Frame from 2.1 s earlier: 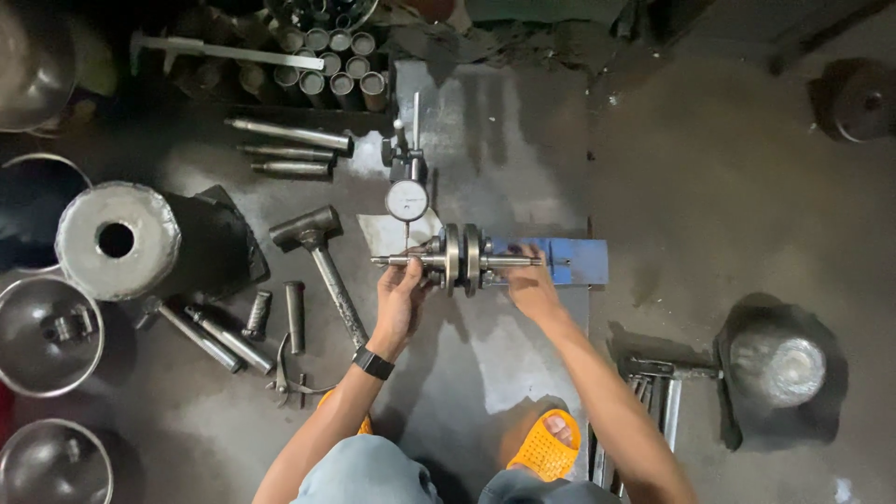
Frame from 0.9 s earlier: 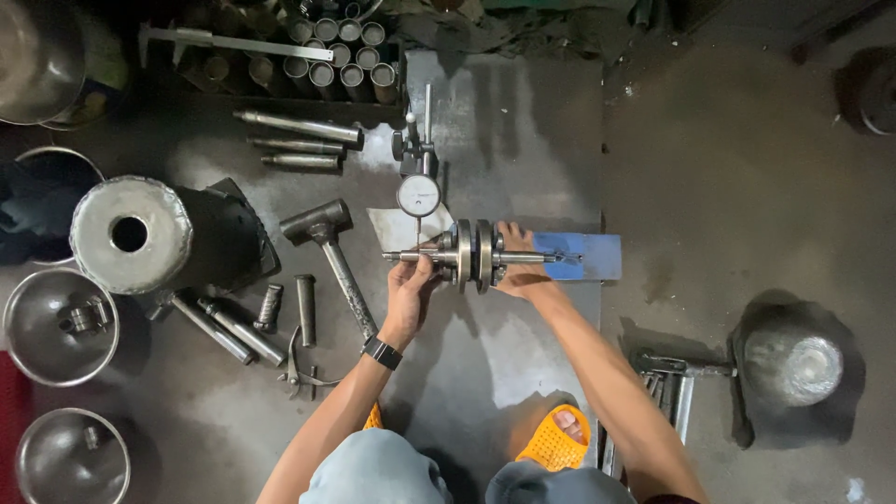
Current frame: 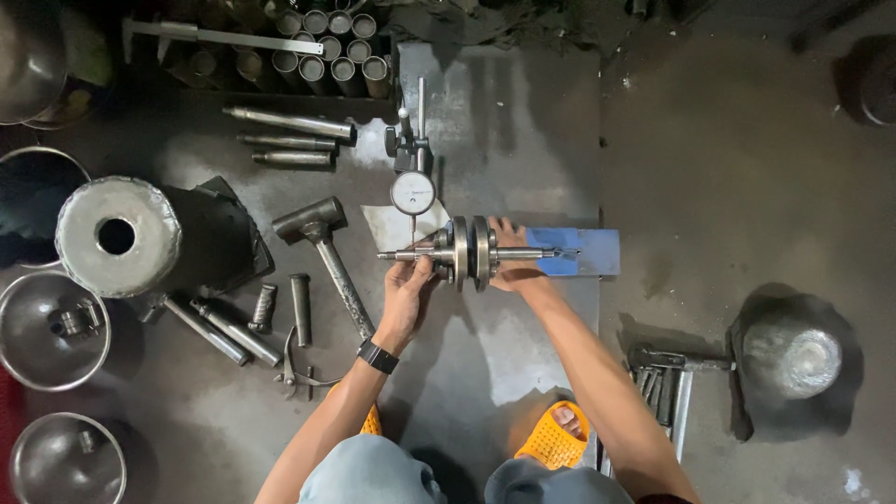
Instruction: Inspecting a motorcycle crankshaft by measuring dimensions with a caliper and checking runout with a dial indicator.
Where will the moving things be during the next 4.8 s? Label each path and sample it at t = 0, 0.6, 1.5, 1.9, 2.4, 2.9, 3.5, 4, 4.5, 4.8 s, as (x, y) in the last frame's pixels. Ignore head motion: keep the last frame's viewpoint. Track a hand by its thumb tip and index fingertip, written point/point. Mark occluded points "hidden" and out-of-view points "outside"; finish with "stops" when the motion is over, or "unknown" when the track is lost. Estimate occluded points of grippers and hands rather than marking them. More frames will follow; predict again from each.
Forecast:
left hand: (425, 258)/(433, 245) (434, 273)/(432, 244) (442, 275)/(446, 252) stops
right hand: (483, 275)/(487, 224) (540, 227)/(541, 216) (525, 267)/(528, 247) (526, 255)/(525, 256) (485, 280)/(492, 223) (477, 273)/(488, 223) (485, 273)/(483, 230) (558, 224)/(542, 243) (532, 257)/(530, 258) (527, 272)/(528, 243)

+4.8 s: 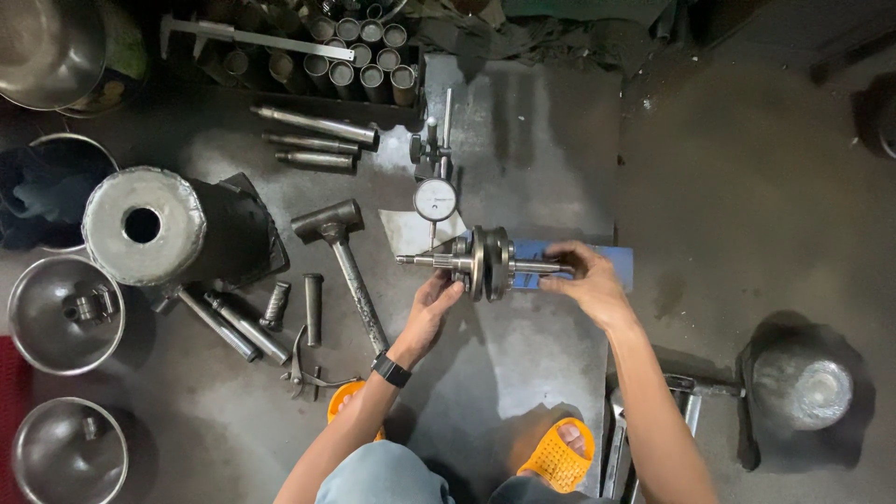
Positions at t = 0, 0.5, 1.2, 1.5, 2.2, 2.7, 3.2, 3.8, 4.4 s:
right hand: (543, 283)/(546, 255) (554, 255)/(549, 273) (548, 267)/(544, 268) (551, 261)/(547, 259) (550, 264)/(545, 258) (543, 279)/(545, 261) (544, 273)/(543, 264) (495, 288)/(499, 239) (491, 290)/(492, 240)

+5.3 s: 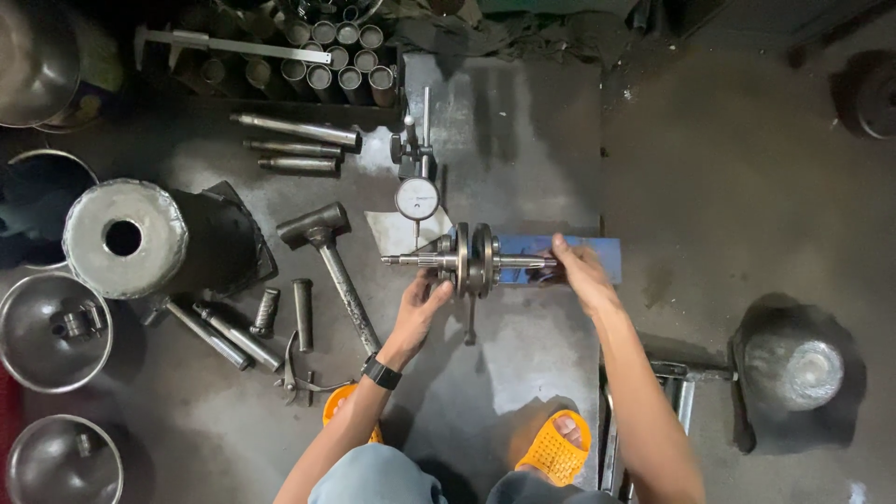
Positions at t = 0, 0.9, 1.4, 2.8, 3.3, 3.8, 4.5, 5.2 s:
steel motorcycle crankshaft with connecting rod: (473, 260) (472, 260) (471, 260) (473, 261) (475, 264) (481, 261) (485, 272) (489, 278)
left hand: (448, 289)/(449, 283) (447, 288)/(449, 282) (448, 286)/(448, 267) (448, 290)/(447, 272) (447, 290)/(442, 266) (447, 291)/(444, 265) (410, 208)/(393, 149) (416, 194)/(399, 146)
right hand: (555, 237)/(545, 255) (529, 263)/(525, 242) (529, 260)/(529, 261) (547, 261)/(552, 255) (548, 283)/(557, 274) (559, 274)/(575, 259) (555, 259)/(549, 265) (563, 263)/(555, 271)

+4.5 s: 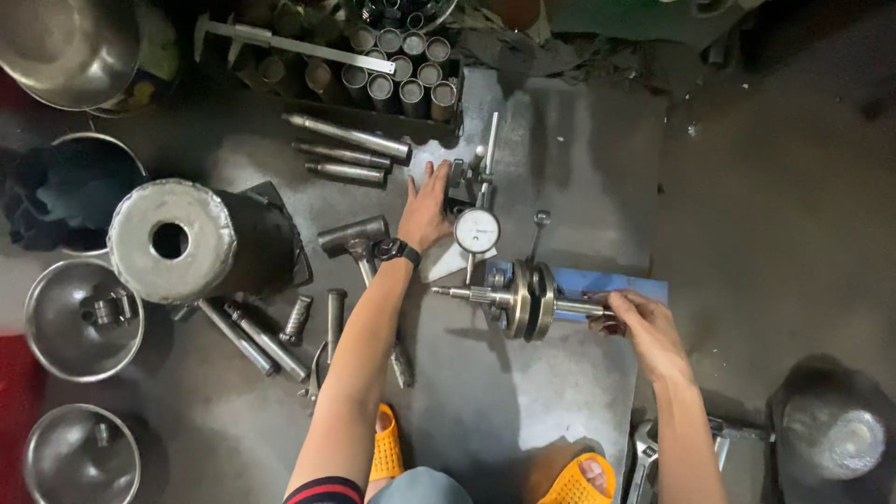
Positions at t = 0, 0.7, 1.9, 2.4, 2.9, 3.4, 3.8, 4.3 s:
right hand: (609, 297)/(599, 301) (617, 302)/(604, 307) (605, 307)/(594, 320) (599, 302)/(590, 316) (595, 302)/(587, 317) (583, 317)/(581, 314) (582, 327)/(585, 296) (601, 304)/(588, 314)

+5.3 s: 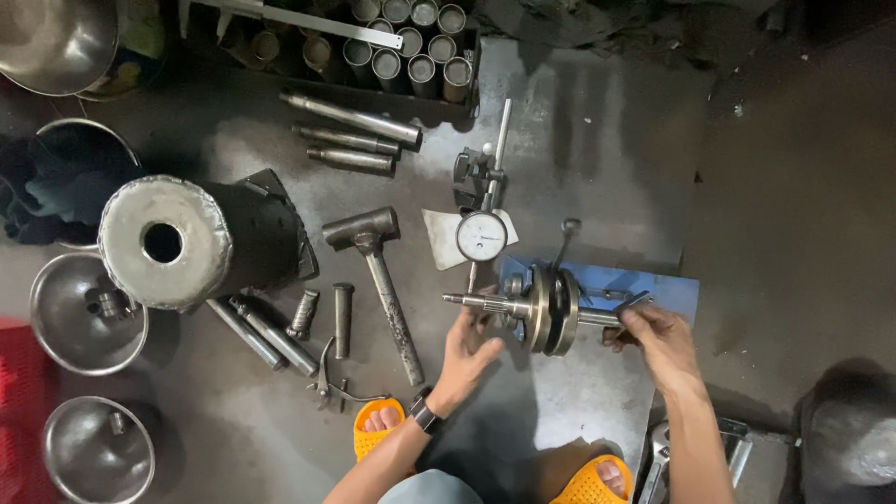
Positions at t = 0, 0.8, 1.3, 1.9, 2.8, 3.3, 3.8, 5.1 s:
steel motorcycle crankshaft with connecting rod: (552, 309) (546, 307) (546, 307) (543, 304) (591, 442) outside outside (623, 375)
left hand: (499, 338)/(487, 290) (515, 340)/(500, 288) (513, 342)/(502, 293) (491, 318)/(491, 306) (543, 388)/(575, 376) outside (726, 502)/(722, 490) (530, 369)/(542, 353)
right hand: (623, 315)/(613, 319) (608, 332)/(610, 311) (615, 314)/(609, 320) (609, 323)/(611, 311) (687, 355)/(635, 332) outside/(837, 425) outside (698, 418)/(695, 379)

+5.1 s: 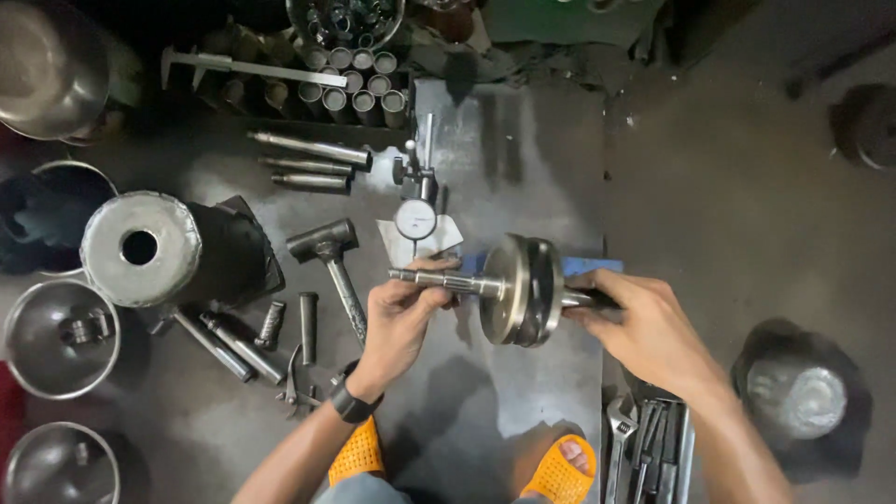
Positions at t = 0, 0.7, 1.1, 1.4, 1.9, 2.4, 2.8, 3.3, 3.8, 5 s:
steel motorcycle crankshaft with connecting rod: (521, 290) (485, 280) (482, 281) (487, 283) stops
left hand: (448, 294)/(456, 280) (431, 292)/(437, 290) (431, 291)/(435, 281) (455, 303)/(442, 269) stops
right hand: (582, 316)/(578, 288) (519, 291)/(519, 271) (520, 293)/(521, 266) (551, 277)/(546, 293) (541, 292)/(541, 286) (546, 288)/(544, 295) (539, 297)/(539, 283) (542, 291)/(541, 295) (541, 295)/(538, 283) (540, 286)/(539, 292)

